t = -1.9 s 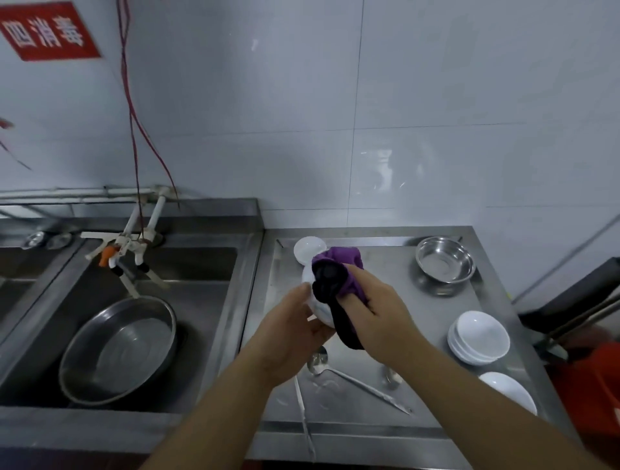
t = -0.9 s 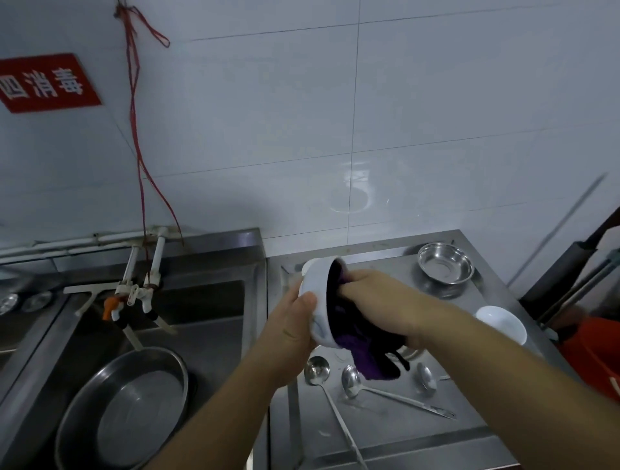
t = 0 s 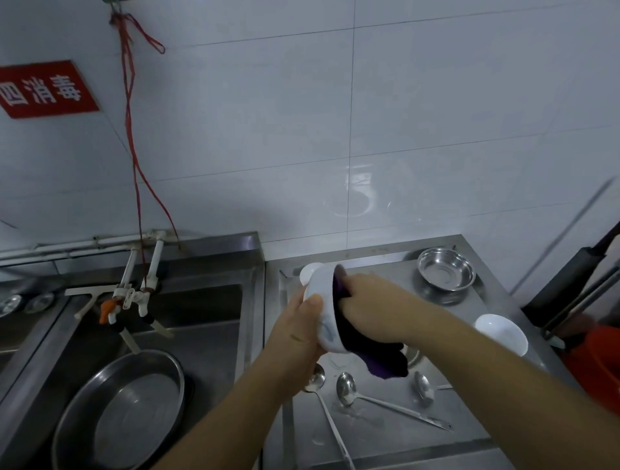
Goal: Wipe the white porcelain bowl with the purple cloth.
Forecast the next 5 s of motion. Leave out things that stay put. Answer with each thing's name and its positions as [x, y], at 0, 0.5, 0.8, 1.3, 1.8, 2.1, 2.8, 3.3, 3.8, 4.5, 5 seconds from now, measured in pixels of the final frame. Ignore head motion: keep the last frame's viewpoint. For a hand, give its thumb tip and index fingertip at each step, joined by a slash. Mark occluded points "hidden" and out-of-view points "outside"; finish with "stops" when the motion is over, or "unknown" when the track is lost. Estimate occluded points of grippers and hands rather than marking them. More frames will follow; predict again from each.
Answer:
purple and black cloth: [370, 344] [352, 288] [382, 328] [389, 338] [380, 336] [396, 255] [379, 250] [386, 279] [384, 313] [380, 281] [360, 291]
white porcelain bowl: [325, 306] [328, 297] [343, 308] [353, 295] [333, 288] [339, 301] [361, 299] [362, 300] [368, 286] [356, 281] [322, 272]
left hand: [328, 299]/[331, 289] [338, 288]/[333, 282] [355, 315]/[337, 275] [309, 305]/[340, 315] [304, 286]/[314, 274] [333, 294]/[331, 288] [357, 316]/[357, 301] [342, 283]/[352, 271] [364, 323]/[373, 297] [351, 299]/[360, 284] [338, 313]/[341, 285]
right hand: [339, 299]/[339, 307] [341, 264]/[334, 279] [361, 282]/[350, 299] [377, 269]/[347, 277] [388, 283]/[364, 290] [386, 246]/[377, 259] [381, 242]/[356, 249] [375, 249]/[355, 265] [379, 277]/[360, 285] [377, 253]/[360, 265] [336, 252]/[339, 274]

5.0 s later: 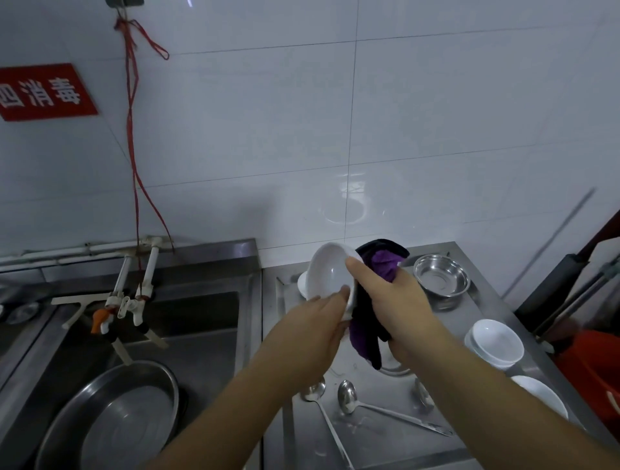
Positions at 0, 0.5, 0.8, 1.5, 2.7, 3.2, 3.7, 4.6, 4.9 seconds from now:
purple and black cloth: [373, 296] [344, 343] [348, 378] outside outside [586, 369] [567, 374] [569, 351] [502, 404]
white porcelain bowl: [332, 277] [314, 302] [316, 333] [529, 439] [600, 389] [556, 392] [541, 399] stops
left hand: [348, 318]/[350, 290] [277, 299]/[286, 285] [279, 327]/[292, 328] [474, 417]/[474, 411] [565, 374]/[558, 373] [527, 397]/[532, 395] [508, 406]/[513, 401] [507, 419]/[484, 404] outside/[421, 465]
right hand: [349, 257]/[350, 279] [342, 285]/[336, 291] [345, 323]/[342, 326] [590, 447]/[582, 440] outside [584, 385]/[578, 374] [570, 390]/[571, 382] [574, 370]/[584, 370] [518, 420]/[527, 427]

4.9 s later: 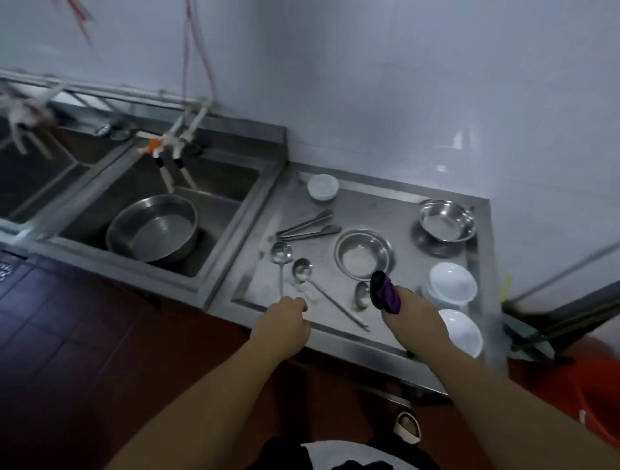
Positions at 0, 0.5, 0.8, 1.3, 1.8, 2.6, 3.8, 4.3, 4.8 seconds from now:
purple and black cloth: [385, 293] [300, 287] [315, 256] [332, 232] [320, 227] [321, 230] [318, 169] [302, 148] [271, 185]
white porcelain bowl: [323, 187] [323, 187] [323, 187] [323, 187] [323, 187] [321, 190] [304, 196] [285, 163] [254, 148]
left hand: [305, 318]/[304, 305] [238, 309]/[241, 300] [255, 272]/[256, 264] [285, 234]/[286, 235] [296, 208]/[297, 207] [310, 193]/[309, 198] [299, 174]/[320, 192] [273, 128]/[308, 158] [244, 118]/[277, 136]
right hand: [391, 308]/[393, 313] [314, 300]/[312, 296] [329, 266]/[326, 265] [339, 241]/[337, 241] [326, 234]/[325, 233] [322, 238]/[324, 235] [319, 177]/[306, 166] [287, 170]/[280, 157] [265, 145]/[262, 157]

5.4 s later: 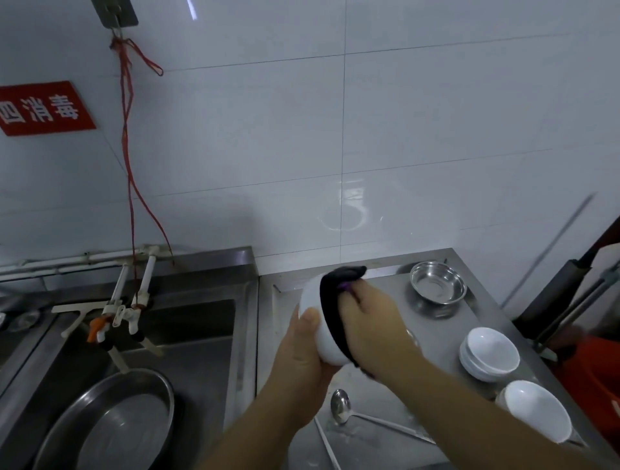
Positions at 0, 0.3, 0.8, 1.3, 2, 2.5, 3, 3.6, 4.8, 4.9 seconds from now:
purple and black cloth: [335, 302] [371, 351] [366, 330] [377, 335] [387, 302] [337, 267] [371, 292] [383, 299] [362, 282] [356, 272]
white porcelain bowl: [320, 318] [338, 316] [333, 322] [345, 306] [334, 299] [340, 328] [345, 290] [352, 300] [335, 283] [333, 287]
left hand: [331, 307]/[339, 298] [348, 303]/[337, 288] [347, 321]/[328, 289] [304, 314]/[330, 323] [322, 295]/[323, 285] [339, 308]/[347, 288] [341, 292]/[341, 270] [333, 284]/[346, 274] [350, 309]/[362, 309] [351, 317]/[360, 322]
right hand: [343, 294]/[337, 307] [340, 301]/[344, 315] [353, 277]/[325, 301] [375, 279]/[347, 288] [401, 262]/[379, 269] [342, 290]/[337, 285] [370, 253]/[342, 268] [365, 257]/[345, 272] [360, 273]/[343, 276] [355, 269]/[338, 272]

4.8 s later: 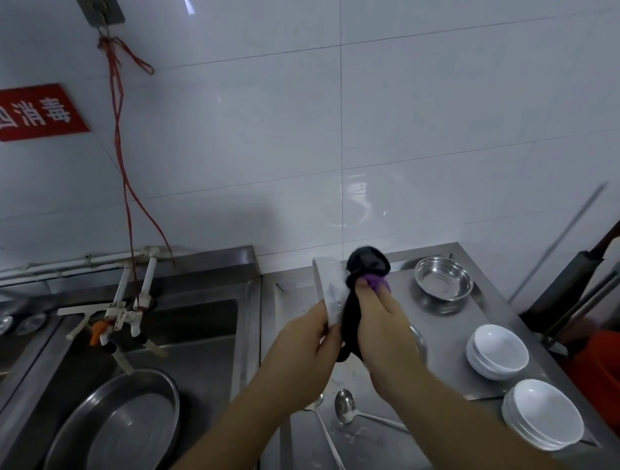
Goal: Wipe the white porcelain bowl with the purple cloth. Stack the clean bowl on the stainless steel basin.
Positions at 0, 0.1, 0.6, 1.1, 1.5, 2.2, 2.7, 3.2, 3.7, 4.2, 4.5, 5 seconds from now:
purple and black cloth: [360, 286] [355, 275] [348, 330] [348, 384] [424, 423] outside outside [595, 406] [574, 397] [564, 375] [486, 421] [445, 465]
white porcelain bowl: [331, 289] [330, 293] [314, 323] [316, 347] [382, 388] outside outside [560, 405] [555, 402] [564, 402] stops
left hand: [348, 314]/[360, 314] [349, 323]/[358, 328] [336, 355]/[334, 348] [281, 343]/[287, 335] [344, 379]/[351, 364] outside/[576, 461] [579, 432]/[574, 425] [525, 401]/[521, 397] [527, 401]/[527, 397] [507, 428]/[497, 422] [453, 456]/[439, 445] outside
right hand: [358, 277]/[341, 280] [352, 272]/[335, 276] [333, 305]/[332, 309] [348, 332]/[339, 335] [421, 386]/[413, 383] outside outside [608, 413]/[602, 403] [594, 407]/[599, 410] [592, 388]/[581, 376] [514, 434]/[504, 423] outside/[430, 468]

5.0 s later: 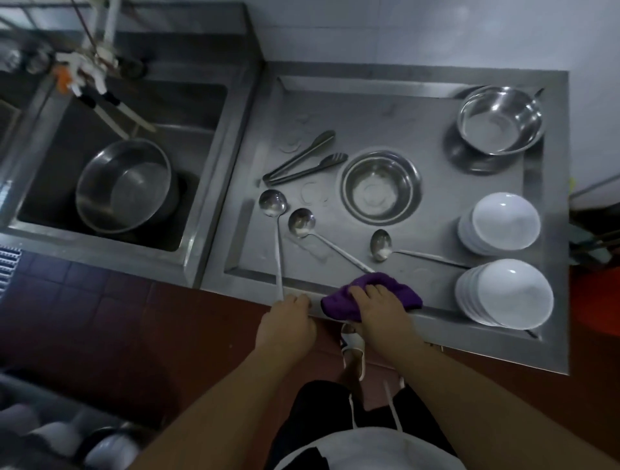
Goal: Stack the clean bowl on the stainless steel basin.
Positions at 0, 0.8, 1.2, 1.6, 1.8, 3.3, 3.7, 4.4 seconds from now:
white porcelain bowl: [514, 294] [514, 294] [514, 294] [514, 293] [510, 293] [578, 98] [544, 69] [517, 91]
stack of white bowls: [504, 294] [504, 294] [504, 294] [498, 295] [495, 296] [553, 116] [528, 87] [505, 105]
left hand: [305, 317]/[308, 303] [389, 275]/[393, 264] [471, 276]/[464, 282] [474, 261]/[455, 280] [470, 263]/[457, 292] [534, 78]/[527, 114] [513, 56]/[507, 84] [498, 81]/[497, 94]
right hand: [351, 321]/[352, 292] [472, 283]/[481, 265] [560, 276]/[540, 277] [548, 271]/[510, 283] [546, 273]/[510, 288] outside/[563, 115] [575, 53]/[536, 85] [552, 81]/[527, 103]

